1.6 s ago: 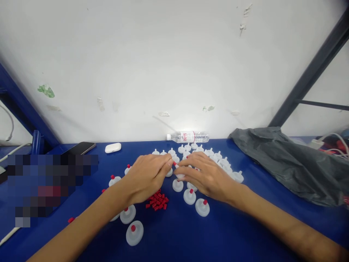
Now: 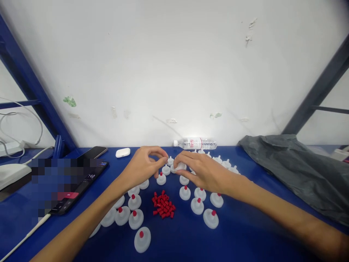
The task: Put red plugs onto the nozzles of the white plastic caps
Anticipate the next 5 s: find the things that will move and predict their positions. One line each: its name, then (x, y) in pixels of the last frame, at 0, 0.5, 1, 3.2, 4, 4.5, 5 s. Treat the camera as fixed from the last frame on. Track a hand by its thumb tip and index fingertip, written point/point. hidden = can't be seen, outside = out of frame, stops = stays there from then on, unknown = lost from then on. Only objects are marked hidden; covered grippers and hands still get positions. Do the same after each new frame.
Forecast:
white plastic cap: (179, 167) (178, 163) (176, 164) (175, 185) stops
white plastic cap: hidden hidden hidden (184, 164) (181, 166) (178, 165) (177, 167)
small red plug: hidden (171, 159) hidden (175, 180) stops
left hand: (170, 158)/(168, 162) (174, 157)/(172, 160) (176, 160)/(169, 174) (165, 192)/(157, 194) (170, 170)/(171, 169) (169, 168)/(169, 172) (172, 171)/(167, 176)
right hand: (177, 172)/(175, 169) (178, 169)/(182, 168) (182, 168)/(185, 177) (180, 165)/(180, 163) (180, 174)/(171, 162) (189, 170)/(176, 175) (183, 171)/(170, 172)

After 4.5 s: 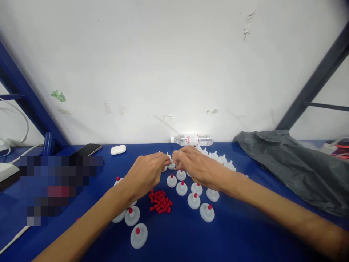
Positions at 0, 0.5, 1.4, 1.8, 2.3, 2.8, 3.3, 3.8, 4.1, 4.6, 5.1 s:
white plastic cap: (174, 161) (174, 164) (181, 164) stops
small red plug: hidden hidden hidden hidden hidden hidden (169, 157) (168, 156) (167, 155) (177, 149) hidden
left hand: (166, 164)/(165, 168) (169, 167)/(163, 172) (165, 191)/(164, 194) (166, 191)/(165, 193) (166, 191)/(165, 193) (168, 164)/(165, 170) (170, 159)/(170, 160) (169, 155)/(160, 169) (168, 156)/(163, 170) (169, 197)/(159, 195) (164, 186)/(162, 188)
right hand: (186, 165)/(172, 171) (179, 167)/(167, 168) (177, 159)/(172, 154) (175, 158)/(171, 156) (176, 153)/(173, 156) (176, 159)/(174, 157) (172, 167)/(172, 163) (180, 161)/(174, 173) (180, 163)/(168, 167) (179, 157)/(173, 155) (172, 168)/(167, 170)

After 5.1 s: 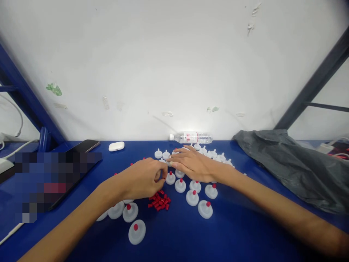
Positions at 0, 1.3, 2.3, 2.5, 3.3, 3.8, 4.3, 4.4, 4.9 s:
white plastic cap: (170, 162) (173, 156) (172, 157) (172, 159) (175, 148) (174, 154) stops
small red plug: hidden (167, 154) hidden hidden hidden hidden hidden hidden (171, 148)
left hand: (163, 183)/(161, 184) (169, 153)/(166, 162) (169, 157)/(163, 172) (169, 157)/(160, 171) (170, 146)/(168, 162) (171, 149)/(156, 168) (173, 149)/(158, 171) (174, 149)/(158, 171) (170, 155)/(168, 155)
right hand: (171, 165)/(166, 167) (179, 157)/(177, 162) (177, 164)/(170, 175) (175, 164)/(175, 171) (171, 151)/(170, 141) (171, 161)/(170, 154) (169, 162)/(173, 156) (171, 162)/(172, 158) (176, 157)/(168, 155)

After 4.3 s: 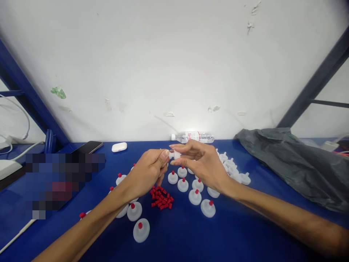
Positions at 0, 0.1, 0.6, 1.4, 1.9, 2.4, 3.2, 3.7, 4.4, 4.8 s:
white plastic cap: (177, 154) (177, 155) (177, 153) (174, 165) stops
white plastic cap: hidden hidden hidden (168, 155) (168, 155) (168, 155) (172, 145) (169, 150) (169, 153) (168, 142)
small red plug: hidden hidden (173, 148) hidden hidden hidden (174, 161) stops
left hand: (175, 149)/(161, 170) (176, 149)/(161, 171) (173, 155)/(170, 155) (152, 186)/(155, 188) (158, 187)/(152, 189) (165, 155)/(162, 159) (165, 145)/(166, 148) (168, 146)/(163, 162) (170, 152)/(159, 166) (162, 137)/(151, 156)
right hand: (172, 161)/(175, 156) (173, 161)/(174, 158) (178, 156)/(170, 155) (171, 168)/(170, 169) (173, 165)/(168, 160) (165, 157)/(165, 158) (169, 152)/(163, 141) (177, 154)/(166, 160) (168, 158)/(171, 154) (161, 151)/(167, 136)

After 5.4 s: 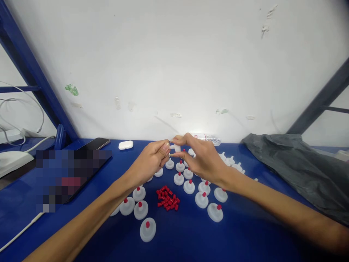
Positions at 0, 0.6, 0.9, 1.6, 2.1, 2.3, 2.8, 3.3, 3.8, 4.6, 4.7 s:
white plastic cap: (177, 148) (178, 154) (180, 153) (179, 157) (177, 159) stops
white plastic cap: (170, 164) (170, 164) (170, 164) (173, 161) (183, 145) (181, 146) (180, 151) (179, 151) (182, 141) (181, 149) (181, 148)
left hand: (177, 140)/(165, 159) (169, 153)/(163, 158) (165, 157)/(163, 158) (170, 158)/(169, 158) (165, 182)/(160, 182) (164, 187)/(159, 186) (166, 162)/(162, 162) (172, 152)/(172, 152) (176, 140)/(172, 153) (180, 149)/(177, 161) (181, 146)/(179, 160)
right hand: (175, 151)/(174, 148) (173, 158)/(173, 154) (174, 153)/(176, 152) (174, 158)/(169, 152) (177, 151)/(178, 142) (175, 154)/(175, 145) (177, 158)/(174, 149) (175, 157)/(172, 149) (177, 149)/(167, 136) (174, 154)/(166, 146) (173, 152)/(166, 147)

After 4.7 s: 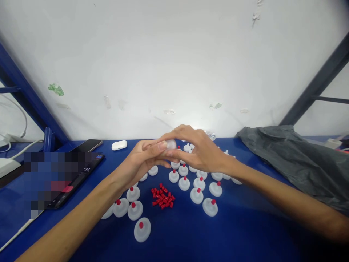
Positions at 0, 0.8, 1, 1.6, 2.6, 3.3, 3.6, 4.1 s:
white plastic cap: (170, 146) (164, 169) stops
white plastic cap: (161, 153) (161, 153) (160, 153) (168, 143) (163, 141) (162, 143) (160, 150) (160, 161)
small red plug: hidden hidden (161, 187) hidden hidden hidden hidden (160, 156)
left hand: (171, 144)/(171, 158) (161, 173)/(155, 178) (162, 186)/(160, 182) (163, 159)/(161, 161) (159, 133)/(156, 154) (160, 137)/(153, 157) (159, 151)/(153, 153) (158, 159)/(157, 156)
right hand: (164, 151)/(157, 146) (162, 163)/(161, 164) (161, 153)/(159, 156) (161, 146)/(161, 144) (163, 146)/(163, 146) (162, 148)/(171, 147) (166, 143)/(169, 143) (186, 146)/(188, 145)

